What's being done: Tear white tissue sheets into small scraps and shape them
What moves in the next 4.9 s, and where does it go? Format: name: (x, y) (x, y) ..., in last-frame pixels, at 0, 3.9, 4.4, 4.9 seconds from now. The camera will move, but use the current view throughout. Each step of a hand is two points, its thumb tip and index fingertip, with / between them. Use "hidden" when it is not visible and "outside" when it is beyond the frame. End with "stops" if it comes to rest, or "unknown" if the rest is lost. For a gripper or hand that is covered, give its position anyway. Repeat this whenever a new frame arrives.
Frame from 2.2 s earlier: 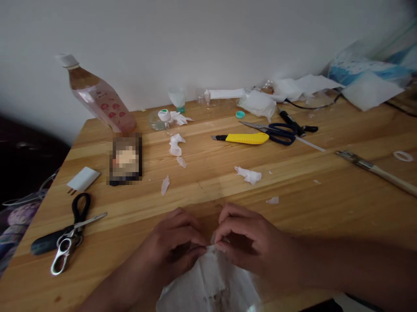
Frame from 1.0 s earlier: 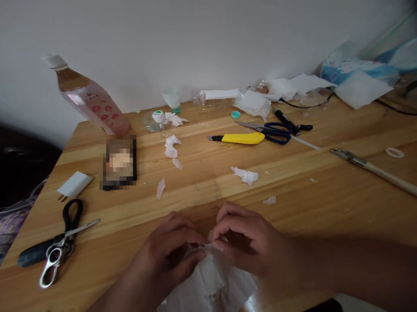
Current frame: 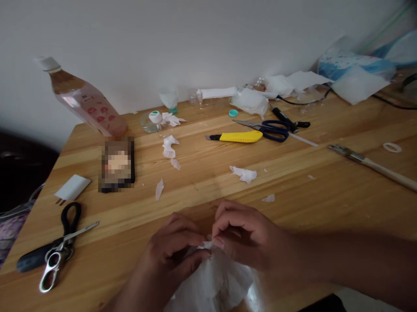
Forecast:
white tissue sheet: (214, 281) (222, 265) (228, 267) (231, 279)
right hand: (215, 243)/(216, 245) (213, 244)/(209, 243) (223, 247)/(206, 244) (230, 276)/(223, 271)

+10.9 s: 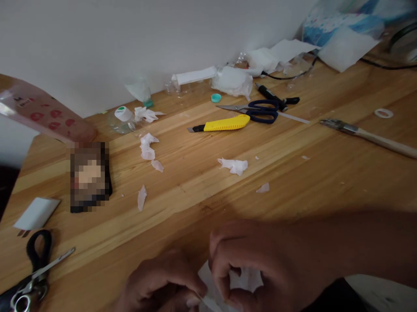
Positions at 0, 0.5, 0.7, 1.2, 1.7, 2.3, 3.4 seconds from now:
white tissue sheet: (228, 286) (234, 290) (235, 290) (209, 302) outside stops
small tapered tissue scrap: hidden hidden hidden (172, 245) (166, 239) (188, 244) (192, 247)
right hand: (231, 301)/(230, 301) outside/(220, 310) outside (226, 283)/(226, 263) (210, 252)/(200, 255) (193, 268)/(197, 246) (198, 255)/(200, 252)

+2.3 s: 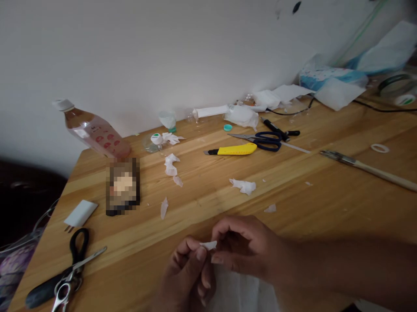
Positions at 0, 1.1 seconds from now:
right hand: (213, 265)/(215, 250) (217, 256)/(218, 254)

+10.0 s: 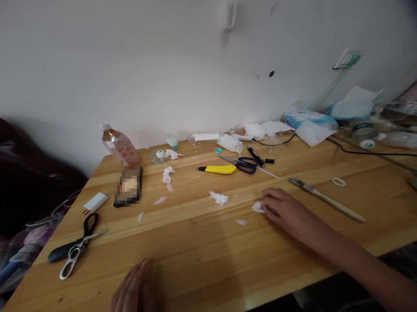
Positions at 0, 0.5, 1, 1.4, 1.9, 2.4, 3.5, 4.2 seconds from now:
white tissue sheet: (259, 207) (254, 221) (245, 225) (260, 236) (261, 237) (260, 236) hidden hidden
small thin tissue scrap: (242, 223) (242, 223) (242, 223) hidden hidden hidden (173, 221) hidden
right hand: (264, 209)/(263, 215) (259, 223)/(248, 224) (251, 221)/(246, 222) (269, 241)/(262, 233) (269, 242)/(263, 233) (269, 242)/(263, 233) (189, 231)/(178, 227) (185, 233)/(176, 224)

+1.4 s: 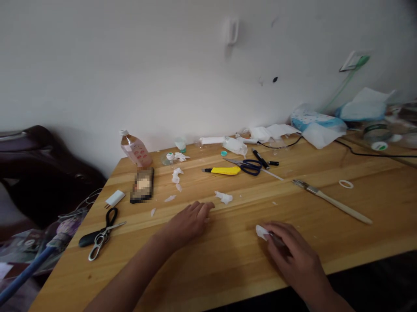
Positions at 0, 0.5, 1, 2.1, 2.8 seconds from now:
left hand: (201, 219)/(213, 212) (197, 218)/(207, 210) (197, 219)/(208, 211) (171, 214)/(184, 204) (177, 220)/(186, 212)
right hand: (270, 236)/(264, 228) (270, 238)/(264, 229) (271, 237)/(265, 229) (197, 225)/(186, 221) (193, 227)/(185, 220)

